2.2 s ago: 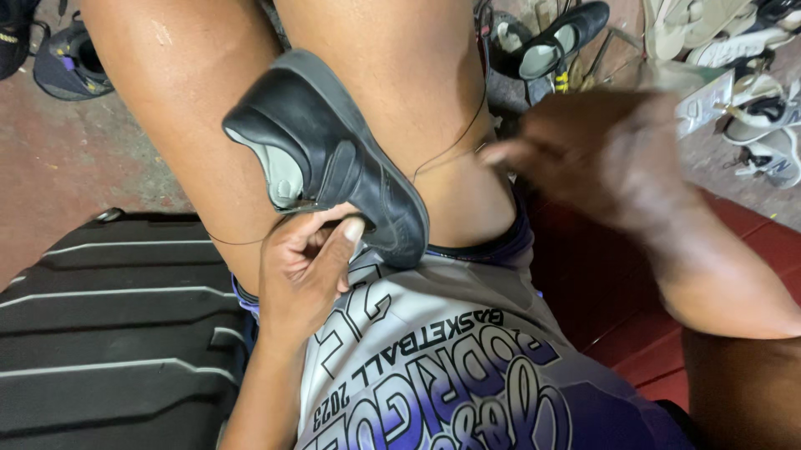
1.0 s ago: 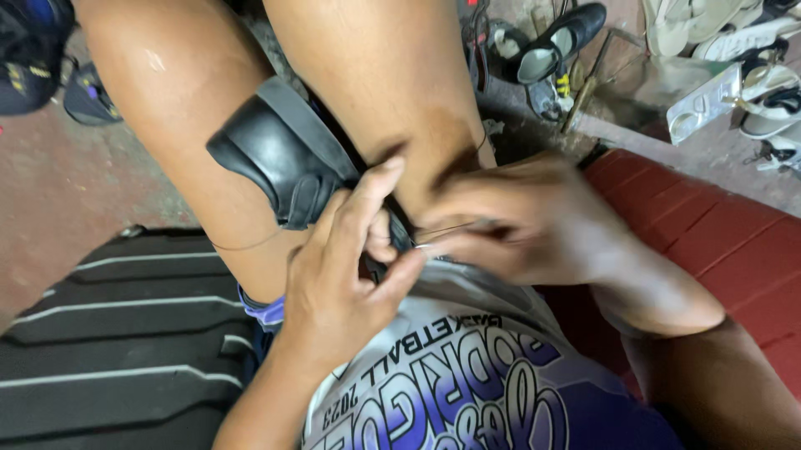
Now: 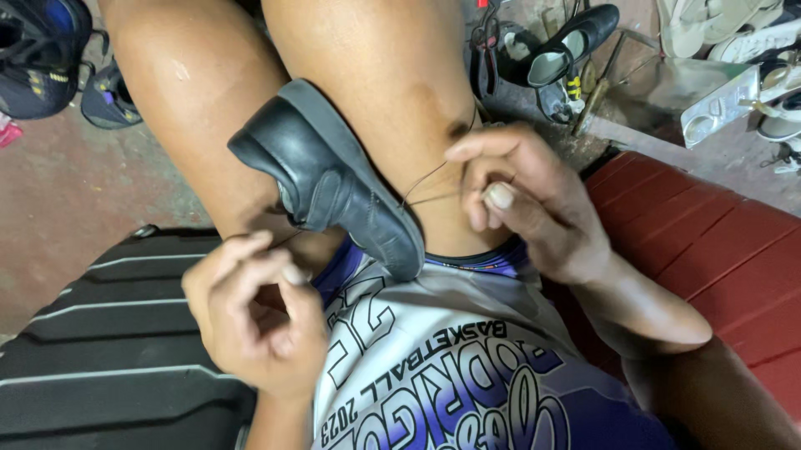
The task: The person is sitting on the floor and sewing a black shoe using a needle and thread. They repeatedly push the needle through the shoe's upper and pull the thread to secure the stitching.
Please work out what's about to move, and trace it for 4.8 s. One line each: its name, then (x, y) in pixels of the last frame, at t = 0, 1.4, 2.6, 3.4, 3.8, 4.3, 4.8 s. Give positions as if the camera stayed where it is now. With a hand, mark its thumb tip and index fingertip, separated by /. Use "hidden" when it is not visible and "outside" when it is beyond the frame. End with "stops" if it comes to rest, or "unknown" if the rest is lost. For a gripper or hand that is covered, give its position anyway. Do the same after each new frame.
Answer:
black leather strap shoe: (332, 179) (330, 190) (336, 203) (339, 203) (338, 198) (336, 197) (344, 193)
sewing awl with brass handle: (482, 191) (440, 217) (433, 226) (450, 233) (416, 224) (390, 237) hidden
black sewing thread: (428, 177) (408, 207) (457, 152) (472, 154) (457, 138) (446, 155) (257, 276)
left hand: (294, 252)/(281, 238) (364, 245)/(358, 248) (365, 247)/(356, 251) (357, 258)/(360, 232) (379, 245)/(348, 265) (359, 259)/(329, 295) (397, 242)/(361, 258)
right hand: (493, 188)/(461, 157) (393, 266)/(386, 174) (391, 269)/(379, 174) (436, 242)/(452, 243) (404, 226)/(410, 248) (350, 232)/(369, 235) (488, 161)/(449, 151)

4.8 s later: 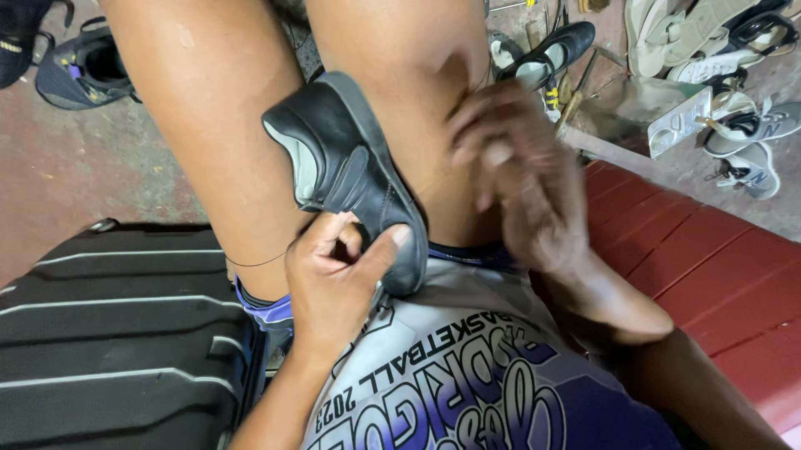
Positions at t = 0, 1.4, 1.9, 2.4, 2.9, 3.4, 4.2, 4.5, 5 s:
black leather strap shoe: (350, 179) (342, 184) (338, 178) (364, 181) (372, 181) (373, 182) (345, 185) (351, 181) (349, 180)
sewing awl with brass handle: hidden (414, 198) (440, 196) (464, 194) (472, 188) (474, 188) (421, 205) (426, 198) (460, 182)
black sewing thread: (257, 262) (459, 157) (476, 129) (284, 242) (302, 247) (243, 259) (261, 257) (478, 142) (434, 173)
left hand: (402, 230)/(366, 246) (391, 246)/(347, 277) (395, 237)/(362, 251) (198, 270)/(171, 256) (285, 255)/(274, 242) (318, 270)/(311, 268) (362, 234)/(360, 251) (369, 231)/(363, 246) (367, 222)/(352, 248)
right hand: (509, 146)/(476, 132) (445, 219)/(411, 191) (405, 213)/(422, 202) (449, 199)/(437, 187) (453, 201)/(441, 189) (459, 196)/(447, 182) (447, 208)/(422, 197) (444, 195)/(433, 178) (438, 206)/(493, 191)

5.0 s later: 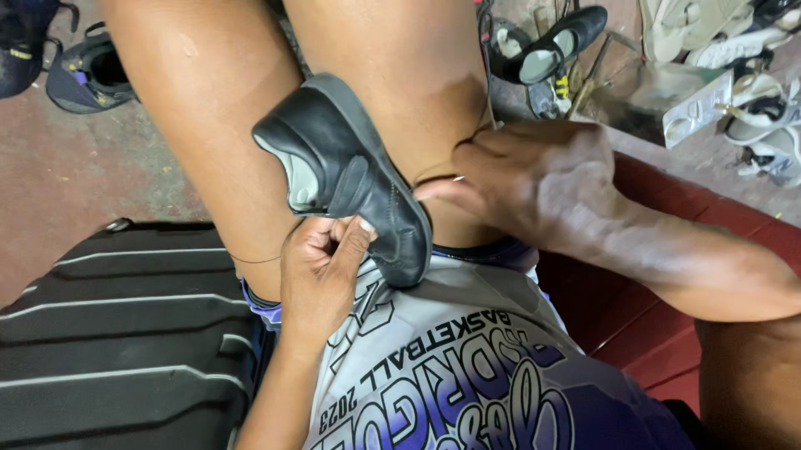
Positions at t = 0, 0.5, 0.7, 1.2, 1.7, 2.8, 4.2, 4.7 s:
black leather strap shoe: (348, 177) (339, 178) (328, 168) (342, 163) (333, 174) (330, 163) (344, 169) (347, 178)
sewing awl with brass handle: (461, 177) (463, 192) (464, 198) (478, 215) (492, 233) (423, 224) (436, 200) (485, 197)
black sewing thread: (434, 169) (438, 191) (436, 186) (454, 155) (443, 233) (488, 147) (491, 146) (425, 196)
left hand: (367, 220)/(352, 247) (415, 251)/(391, 222) (428, 220)/(423, 197) (428, 217)/(427, 201) (386, 247)/(385, 189) (405, 248)/(372, 188) (372, 220)/(356, 223) (207, 265)/(213, 306)
right hand: (438, 204)/(496, 186) (464, 227)/(524, 207) (455, 228)/(510, 201) (460, 233)/(496, 213) (458, 261)/(470, 248) (441, 206)/(425, 174) (395, 238)/(392, 144) (442, 251)/(445, 136)

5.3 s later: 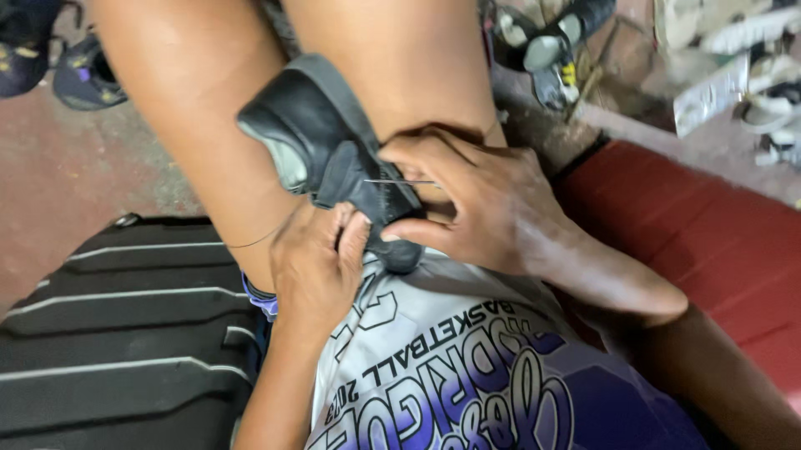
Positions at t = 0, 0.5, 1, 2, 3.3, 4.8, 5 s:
black leather strap shoe: (333, 162) (321, 165) (330, 161) (322, 140) (335, 169) (352, 164) (343, 160)
sewing awl with brass handle: (419, 183) (420, 184) (509, 129) (468, 143) (394, 205) (454, 183) (456, 174)
black sewing thread: (254, 241) (407, 191) (439, 173) (409, 169) (441, 127) (444, 129) (439, 123)
left hand: (365, 211)/(353, 192) (340, 216)/(320, 246) (362, 201)/(351, 175) (378, 197)/(348, 209) (376, 226)/(342, 253) (341, 246)/(324, 226) (298, 281)/(300, 275)
right hand: (391, 240)/(391, 155) (398, 230)/(405, 168) (476, 151)/(474, 180) (457, 127)/(450, 160) (437, 220)/(394, 187) (433, 191)/(430, 170) (431, 185)/(433, 165)

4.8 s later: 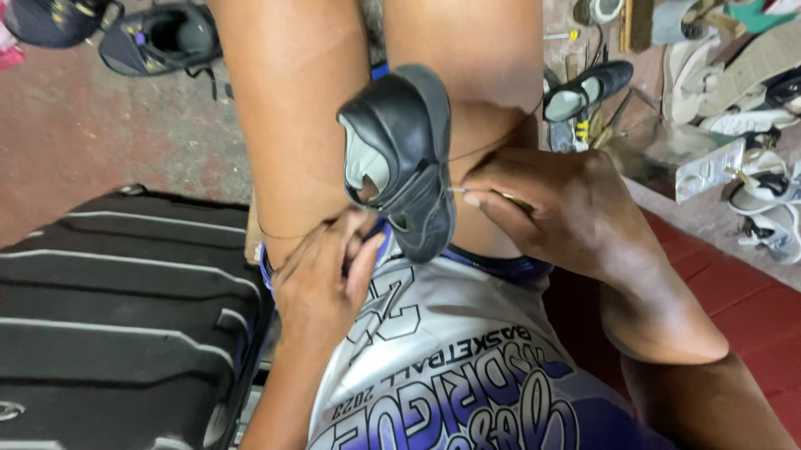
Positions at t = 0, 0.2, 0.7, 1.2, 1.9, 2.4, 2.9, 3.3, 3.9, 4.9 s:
black leather strap shoe: (400, 162) (392, 157) (377, 168) (385, 166) (384, 158) (396, 133) (400, 137) (390, 142) (382, 136) (389, 142)
sewing awl with brass handle: (494, 195) (496, 188) (471, 196) (454, 195) hidden hidden (558, 184) (501, 221) (531, 233) (536, 201)
black sewing thread: (488, 146) (492, 138) (474, 143) (479, 139) (467, 173) (485, 186) (476, 149) (486, 146) (475, 222) (480, 150)
left hand: (369, 241)/(356, 219) (332, 263)/(331, 260) (383, 220)/(394, 220) (395, 224)/(401, 209) (387, 216)/(390, 202) (483, 223)/(472, 197) (439, 210)/(432, 206) (412, 226)/(395, 182) (399, 198)/(384, 138) (472, 240)/(436, 140)
right hand: (473, 200)/(473, 180) (470, 195)/(476, 177) (453, 213)/(463, 193) (456, 200)/(470, 190) (505, 168)/(565, 165) (511, 210)/(564, 202) (496, 244)/(487, 154) (478, 224)/(481, 219) (501, 238)/(500, 239) (567, 187)/(543, 163)

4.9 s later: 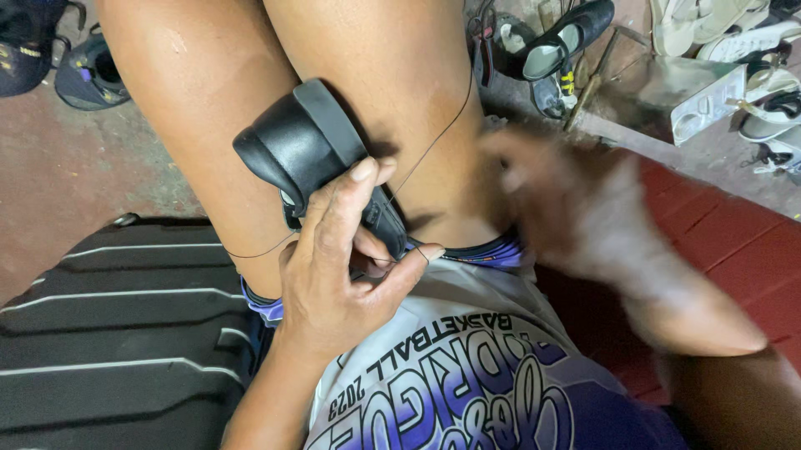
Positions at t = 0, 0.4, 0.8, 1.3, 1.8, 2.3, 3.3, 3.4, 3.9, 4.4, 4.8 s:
black leather strap shoe: (319, 162) (332, 162) (330, 186) (318, 174) (301, 185) (302, 173) (366, 173) (366, 170) (333, 177) (340, 171) (345, 171)
sewing awl with brass handle: (490, 198) (488, 185) (444, 208) (415, 205) (401, 207) (407, 198) (451, 193) (448, 192) (464, 222) (427, 200) (501, 153)
black sewing thread: (428, 150) (428, 186) (436, 126) (435, 122) (438, 129) (447, 114) (228, 191) (208, 183) (421, 151) (474, 110) (447, 186)
left hand: (431, 246)/(360, 158) (274, 205)/(275, 199) (312, 245)/(304, 253) (230, 217)/(245, 229) (201, 205)/(225, 224) (161, 198)/(114, 273) (324, 196)/(330, 178) (329, 200)/(332, 184) (297, 208)/(273, 206) (303, 203)/(294, 203) (317, 215)/(313, 199)
right hand: (534, 171)/(503, 151) (478, 196)/(455, 155) (389, 249)/(406, 177) (361, 240)/(378, 167) (347, 249)/(361, 176) (355, 224)/(369, 168) (403, 229)/(419, 161) (398, 228)/(413, 157) (427, 254)/(421, 150) (415, 226)/(437, 209) (488, 163)/(490, 192)

